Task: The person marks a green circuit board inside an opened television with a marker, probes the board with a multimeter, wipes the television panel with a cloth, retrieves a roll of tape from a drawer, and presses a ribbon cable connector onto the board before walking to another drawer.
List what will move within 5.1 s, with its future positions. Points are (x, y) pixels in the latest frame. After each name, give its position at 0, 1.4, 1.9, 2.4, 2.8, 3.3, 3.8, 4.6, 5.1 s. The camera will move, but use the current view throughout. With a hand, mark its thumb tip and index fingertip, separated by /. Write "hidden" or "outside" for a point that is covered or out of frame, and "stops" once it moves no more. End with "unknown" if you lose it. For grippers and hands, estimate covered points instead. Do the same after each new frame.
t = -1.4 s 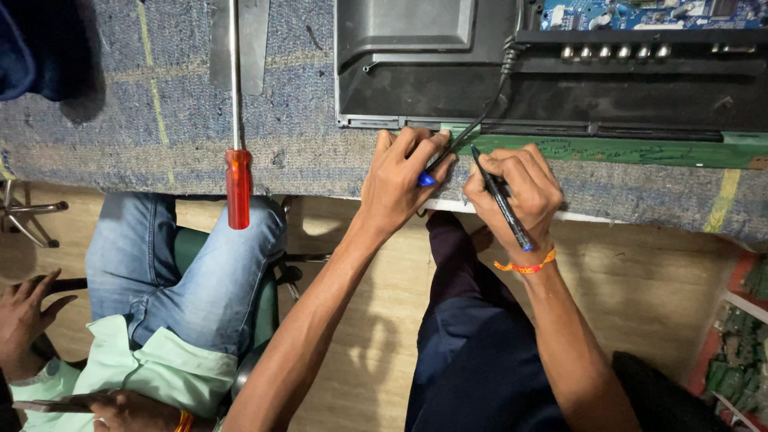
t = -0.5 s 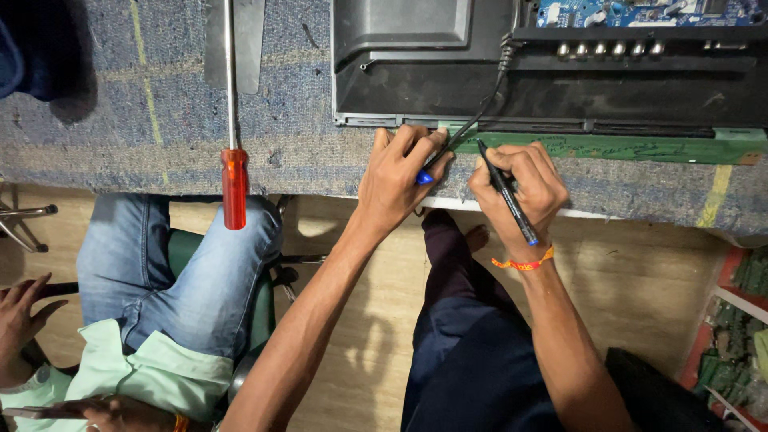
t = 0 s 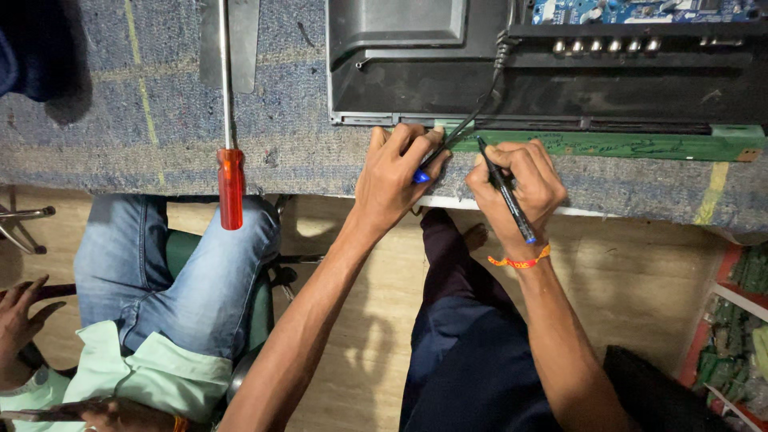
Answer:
black marker pen: (506, 192) (520, 198) (519, 196) (519, 197) (520, 197) (508, 209) (502, 204) (510, 204) (513, 202)
right hand: (488, 157)/(496, 156) (499, 157)/(510, 159) (500, 155)/(511, 159) (504, 156)/(514, 158) (501, 156)/(513, 158) (481, 171)/(493, 172) (478, 168)/(488, 169) (486, 166)/(496, 168) (491, 162)/(502, 163)

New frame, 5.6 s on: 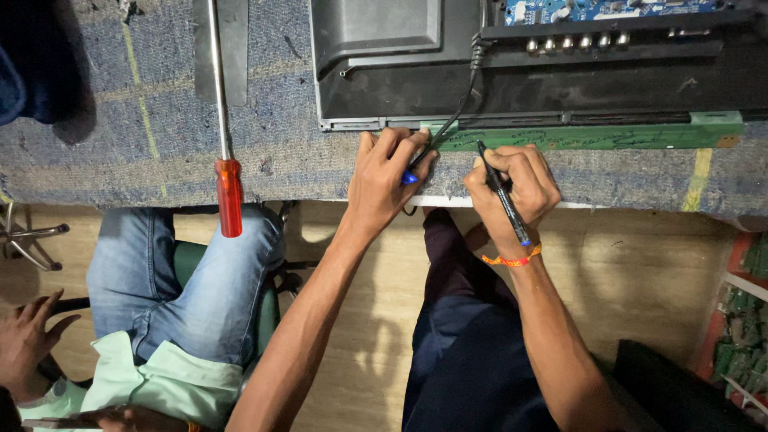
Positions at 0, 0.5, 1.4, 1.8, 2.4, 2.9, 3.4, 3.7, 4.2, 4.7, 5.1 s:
black marker pen: (504, 196) (505, 194) (512, 199) (495, 200) (579, 331) (585, 416) (575, 398) (562, 408) (566, 382) (316, 193) (215, 54)
blue marker cap: (409, 179) (409, 178) (408, 179) (408, 171) (384, 220) (512, 255) (517, 287) (501, 282) (536, 334) (308, 170) (209, 23)
left hand: (432, 157)/(425, 132) (433, 158)/(426, 133) (431, 157)/(424, 132) (431, 166)/(424, 143) (378, 248)/(403, 234) (511, 276)/(551, 273) (522, 308)/(565, 315) (500, 300)/(537, 299) (549, 364)/(590, 365) (324, 198)/(328, 201) (186, 53)/(138, 15)
right hand: (482, 155)/(491, 160) (484, 156)/(493, 160) (498, 158)/(504, 161) (479, 175)/(487, 177) (566, 339)/(576, 336) outside outside outside (571, 428)/(556, 400) (523, 323)/(524, 303) (589, 256)/(595, 236)

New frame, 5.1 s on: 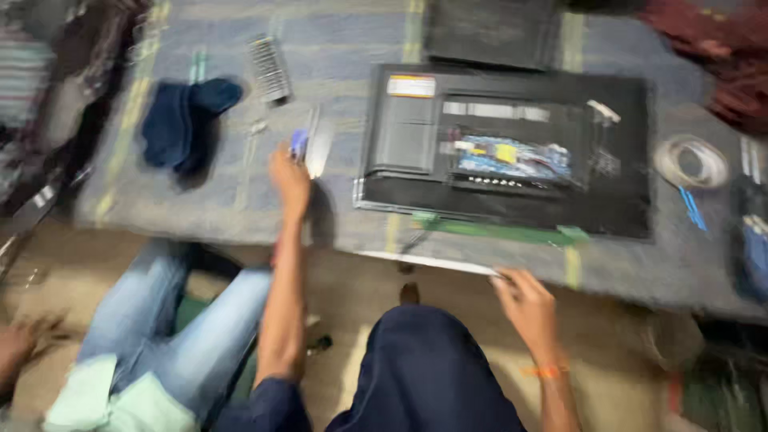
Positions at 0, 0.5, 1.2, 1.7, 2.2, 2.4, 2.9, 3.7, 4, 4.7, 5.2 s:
red patterned cloth: (714, 54) (714, 54) (714, 54) (714, 54) outside (767, 41) (706, 290) (575, 245) (652, 296) (454, 227) (455, 209)
black power cable: (416, 240) (416, 240) (416, 240) (416, 240) (416, 240) (416, 240) (416, 240) (416, 240) (416, 240) (413, 214) (431, 225)
red-handled screwdriver: (312, 150) (296, 177) (275, 176) (295, 172) stops
left hand: (297, 154)/(283, 134) (294, 195)/(284, 195) (285, 185)/(271, 183) (469, 182)/(465, 171) (600, 168)/(590, 156) (740, 134)/(707, 92) (732, 291)/(737, 278) (493, 254)/(484, 225) (486, 251)/(479, 223) (411, 222)/(406, 218) (419, 247)/(415, 236)
right hand: (496, 281)/(499, 271) (455, 268)/(455, 258) (444, 255)/(446, 249) outside outside outside outside (542, 232)/(534, 216) (700, 254)/(703, 237) (404, 227)/(393, 207) (411, 230)/(403, 209)

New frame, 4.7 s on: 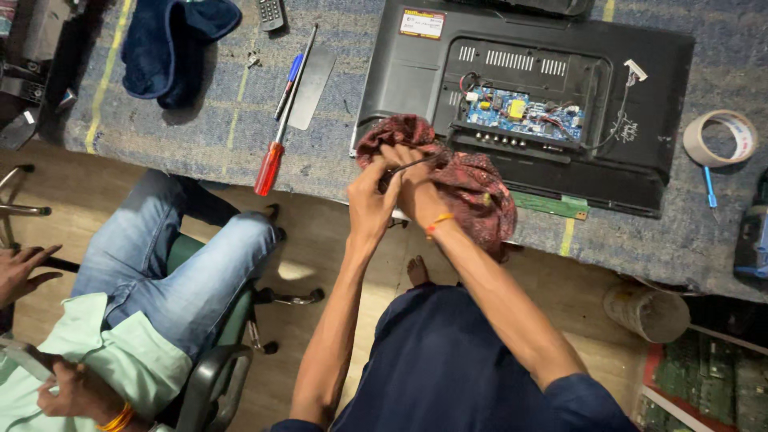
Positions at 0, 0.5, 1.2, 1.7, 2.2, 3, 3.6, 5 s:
red patterned cloth: (450, 186) (447, 167) (510, 208) (687, 273) (718, 294) outside stops
black power cable: (406, 166) (423, 179) (414, 174) (413, 177) (405, 196) (401, 214) stops
wooden drawer with grey front: hidden hidden hidden hidden hidden hidden (706, 346) (717, 406)
left hand: (399, 173)/(394, 167) (405, 199)/(402, 188) (383, 194)/(383, 184) (382, 198)/(381, 189) (372, 227)/(366, 216) (459, 310)/(453, 305) (536, 395)/(526, 374) (553, 417)/(554, 401)
right hand: (394, 179)/(382, 155) (401, 183)/(395, 160) (531, 215)/(513, 180) (707, 258)/(723, 255) unknown

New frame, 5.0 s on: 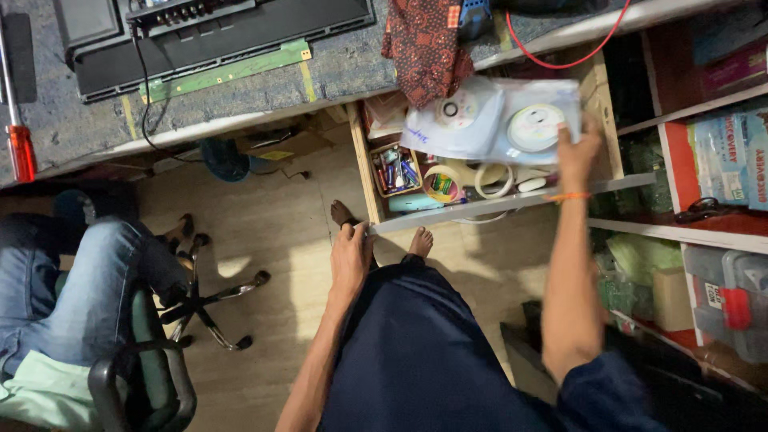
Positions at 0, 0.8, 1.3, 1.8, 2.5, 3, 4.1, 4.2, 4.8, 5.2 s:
wooden drawer with grey front: (492, 156) (491, 154) (494, 152) (456, 141) (491, 160) (497, 167) (488, 177) (487, 176) (495, 173) (495, 173)
silver packet with round label: (454, 116) (454, 116) (454, 116) (454, 116) (454, 116) (456, 150) (617, 136) (622, 136) (394, 230) (389, 235)
silver packet with dark coil: (536, 122) (556, 102) (547, 136) stops
large clear tape roll: hidden (482, 168) (482, 168) (482, 168) (482, 168) (482, 168) (482, 168) (482, 168) (482, 168) (483, 194)
left hand: (371, 238)/(366, 224) (371, 237)/(366, 223) (375, 236)/(369, 222) (390, 224)/(381, 214) (374, 245)/(366, 238) (393, 277)/(375, 270) (389, 267)/(385, 268) (396, 265)/(390, 262) (362, 242)/(365, 237) (357, 246)/(360, 242)
right hand: (548, 125)/(566, 111) (549, 115)/(552, 111) (546, 162)/(550, 156) (508, 125)/(514, 126) (543, 173)/(546, 172) (477, 158)/(519, 134) (639, 178)/(649, 169) (640, 185)/(651, 174) (513, 167)/(512, 159) (498, 163)/(498, 184)

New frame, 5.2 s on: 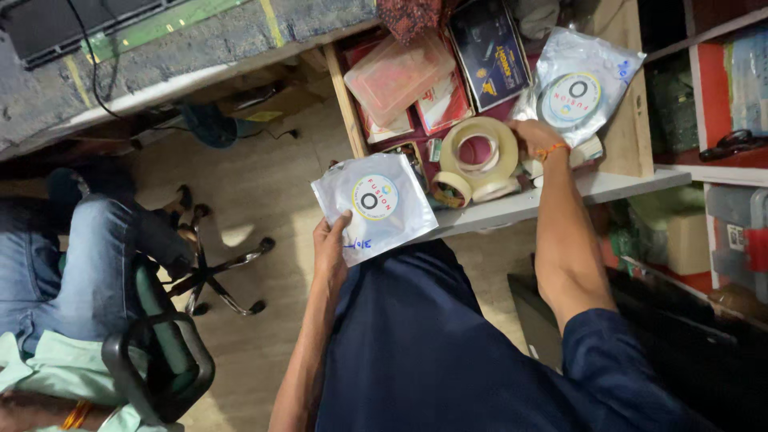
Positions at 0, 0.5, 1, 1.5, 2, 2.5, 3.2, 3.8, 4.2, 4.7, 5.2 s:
wooden drawer with grey front: (498, 120) (498, 120) (498, 120) (502, 109) (493, 42) stops
silver packet with round label: (374, 204) (390, 192) (505, 150) (448, 46) (448, 46) (448, 46) hidden hidden hidden hidden hidden
yellow and white foam tape roll: hidden (517, 130) (614, 137) (528, 141) (416, 187) (390, 159) (212, 135) (122, 109) (136, 95) (163, 105) (189, 122)
large clear tape roll: (479, 151) (463, 146) (463, 146) (463, 146) hidden hidden hidden hidden hidden hidden hidden
left hand: (348, 214)/(353, 209) (361, 199)/(366, 195) (446, 167)/(439, 159) (418, 222)/(424, 190) (401, 183)/(392, 150) (331, 207)/(351, 187) (207, 165)/(181, 137) (153, 125)/(133, 92) (145, 107)/(130, 74) (191, 115)/(178, 88) (213, 126)/(217, 113)
right hand: (501, 110)/(501, 135) (516, 120)/(515, 117) (609, 138)/(626, 134) (513, 157)/(541, 149) (423, 203)/(424, 172) (450, 151)/(413, 143) (242, 151)/(217, 123) (163, 114)/(157, 92) (188, 103)/(184, 85) (203, 107)/(200, 95) (202, 122)/(205, 114)

